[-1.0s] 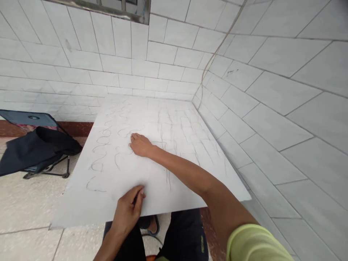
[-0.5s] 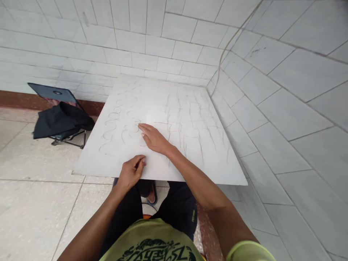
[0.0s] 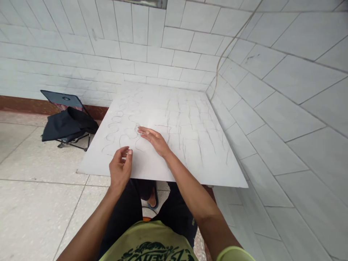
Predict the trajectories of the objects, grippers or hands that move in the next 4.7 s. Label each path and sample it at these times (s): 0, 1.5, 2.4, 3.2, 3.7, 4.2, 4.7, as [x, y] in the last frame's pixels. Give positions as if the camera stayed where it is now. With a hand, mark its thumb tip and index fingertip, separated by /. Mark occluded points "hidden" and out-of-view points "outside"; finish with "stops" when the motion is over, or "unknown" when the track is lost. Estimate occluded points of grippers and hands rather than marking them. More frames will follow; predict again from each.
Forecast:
thin metal wire: [137, 130] [138, 156] [143, 177] [141, 185] [139, 187] [142, 166] [137, 164]
left hand: [133, 153]/[131, 149] [129, 147]/[134, 154] [142, 160]/[144, 166] [144, 164]/[144, 169] [142, 166]/[142, 171] [141, 163]/[142, 164] [135, 161]/[137, 161]
right hand: [146, 131]/[138, 127] [147, 159]/[140, 159] [146, 156]/[139, 152] [152, 159]/[143, 161] [157, 159]/[145, 162] [149, 171]/[142, 179] [152, 170]/[150, 175]

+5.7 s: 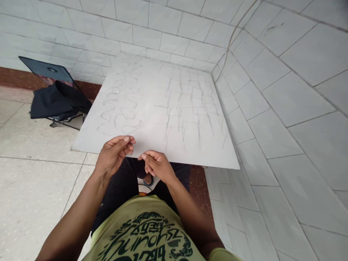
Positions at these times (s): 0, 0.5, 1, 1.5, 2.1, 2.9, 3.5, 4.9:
thin metal wire: [133, 142] [132, 144] [127, 142] [126, 141] [123, 134] [128, 131] [138, 141] [145, 132]
left hand: [130, 139]/[132, 139] [129, 139]/[129, 139] [126, 138]/[126, 138] [123, 135]/[124, 137] [120, 133]/[122, 134] [110, 131]/[117, 128] [136, 142]/[138, 135] [130, 143]/[131, 138]
right hand: [143, 155]/[138, 160] [140, 166]/[135, 167] [138, 173]/[141, 174] [139, 171]/[145, 176] [141, 161]/[135, 154] [143, 160]/[134, 163] [152, 166]/[144, 179] [163, 147]/[154, 147]

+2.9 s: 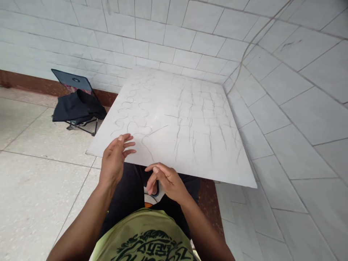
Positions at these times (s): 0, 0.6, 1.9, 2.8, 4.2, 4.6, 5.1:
thin metal wire: [143, 139] [152, 149] [157, 141] [158, 141] [171, 81] [168, 83] [168, 83]
left hand: [127, 138]/[132, 135] [149, 150]/[151, 143] [143, 150]/[144, 145] [145, 147]/[144, 148] [143, 155]/[150, 147] [145, 154]/[151, 148] [147, 154]/[151, 148]
right hand: [155, 169]/[146, 171] [164, 176]/[155, 188] [175, 157]/[166, 156] [166, 161]/[163, 162] [169, 81]/[170, 83] [167, 94]/[167, 95] [148, 115]/[146, 118]

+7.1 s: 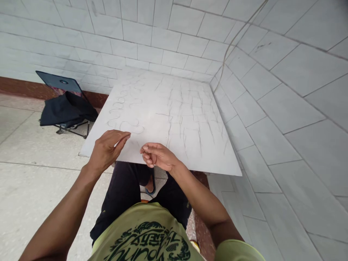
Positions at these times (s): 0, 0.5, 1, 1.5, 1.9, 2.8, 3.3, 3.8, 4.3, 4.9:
thin metal wire: [136, 142] [139, 135] [138, 142] [137, 148] [139, 148] [140, 154] [137, 155] [130, 150] [130, 152] [126, 149]
left hand: [128, 140]/[132, 136] [135, 142]/[137, 140] [134, 145]/[135, 147] [138, 144]/[138, 154] [138, 149]/[136, 159] [131, 156]/[137, 161] [138, 150]/[139, 154] [131, 147]/[131, 150] [129, 149]/[131, 151] [123, 147]/[124, 149]
right hand: [145, 147]/[144, 152] [144, 146]/[140, 134] [143, 143]/[140, 145] [143, 147]/[139, 146] [144, 148]/[141, 146] [145, 147]/[143, 147] [142, 152]/[139, 149] [143, 155]/[137, 148] [144, 157]/[136, 158] [140, 161]/[138, 158]

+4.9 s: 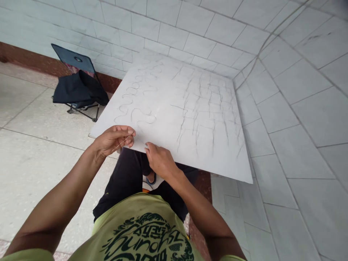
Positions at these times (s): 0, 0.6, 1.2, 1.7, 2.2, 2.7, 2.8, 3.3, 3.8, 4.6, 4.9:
thin metal wire: [136, 136] [133, 134] [138, 138] [141, 142] [139, 141] [138, 135] [139, 137] [141, 142] [139, 141] [136, 136] [137, 135]
left hand: [134, 133]/[135, 136] [130, 130]/[131, 133] [136, 134]/[136, 138] [140, 137]/[141, 141] [138, 137]/[138, 140] [137, 134]/[137, 137] [136, 135]/[137, 138] [141, 141]/[142, 145] [139, 139]/[140, 142] [135, 134]/[136, 137] [134, 133]/[135, 137]
right hand: [149, 151]/[146, 147] [147, 155]/[143, 147] [144, 151]/[148, 152] [143, 149]/[146, 156] [144, 154]/[145, 144] [150, 157]/[141, 156] [148, 158]/[140, 156] [145, 152]/[143, 142] [141, 155]/[141, 146] [146, 164]/[140, 158] [148, 166]/[141, 164]

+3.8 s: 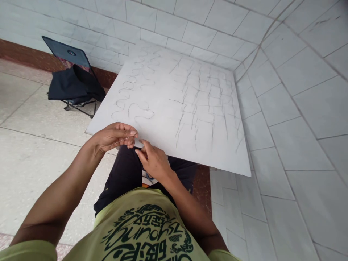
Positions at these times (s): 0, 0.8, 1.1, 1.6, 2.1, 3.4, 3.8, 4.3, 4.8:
thin metal wire: [136, 136] [132, 131] [133, 130] [133, 133] [135, 135] [171, 103] [172, 83] [171, 78] [168, 80]
left hand: [136, 134]/[137, 137] [132, 129]/[133, 133] [130, 129]/[132, 132] [128, 130]/[130, 133] [130, 133]/[131, 134] [129, 124]/[133, 129] [140, 136]/[141, 139] [141, 135]/[144, 134] [141, 139]/[143, 138]
right hand: [139, 151]/[139, 142] [144, 160]/[138, 154] [146, 161]/[139, 160] [145, 170]/[141, 177] [155, 169]/[143, 170] [170, 103]/[170, 109] [174, 75]/[173, 78] [170, 67]/[171, 71] [161, 88]/[161, 90]

